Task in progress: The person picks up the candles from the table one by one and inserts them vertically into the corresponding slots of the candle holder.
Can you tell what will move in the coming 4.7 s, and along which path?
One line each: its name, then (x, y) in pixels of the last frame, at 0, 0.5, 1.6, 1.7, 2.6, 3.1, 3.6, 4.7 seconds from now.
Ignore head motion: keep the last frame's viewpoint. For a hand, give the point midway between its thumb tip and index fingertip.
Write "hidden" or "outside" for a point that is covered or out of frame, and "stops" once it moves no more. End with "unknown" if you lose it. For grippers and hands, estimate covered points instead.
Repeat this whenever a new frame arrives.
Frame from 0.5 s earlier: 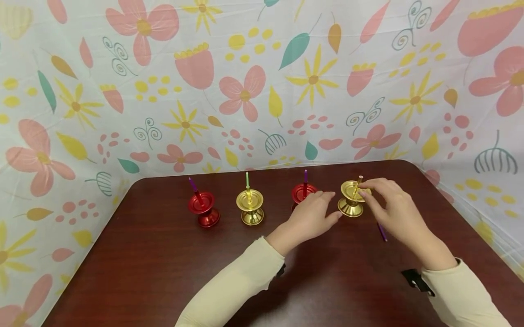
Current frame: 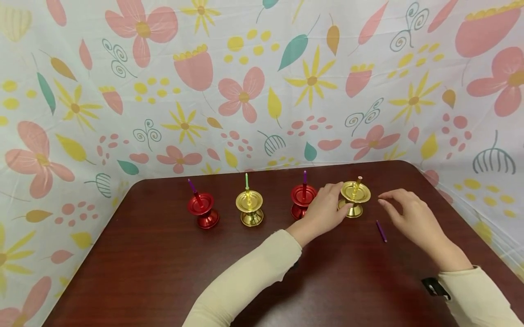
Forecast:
purple candle: (382, 232) (382, 232) (379, 227) (379, 227) (376, 225) (377, 197) (373, 172) (364, 169)
right hand: (388, 201) (388, 220) (389, 230) (389, 231) (388, 228) (390, 200) (382, 174) (372, 169)

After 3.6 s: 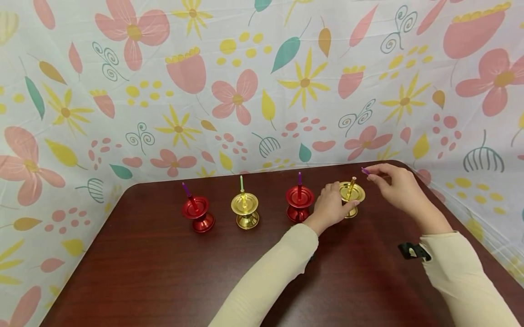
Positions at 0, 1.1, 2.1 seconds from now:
right hand: (375, 174) (365, 169) (365, 171)

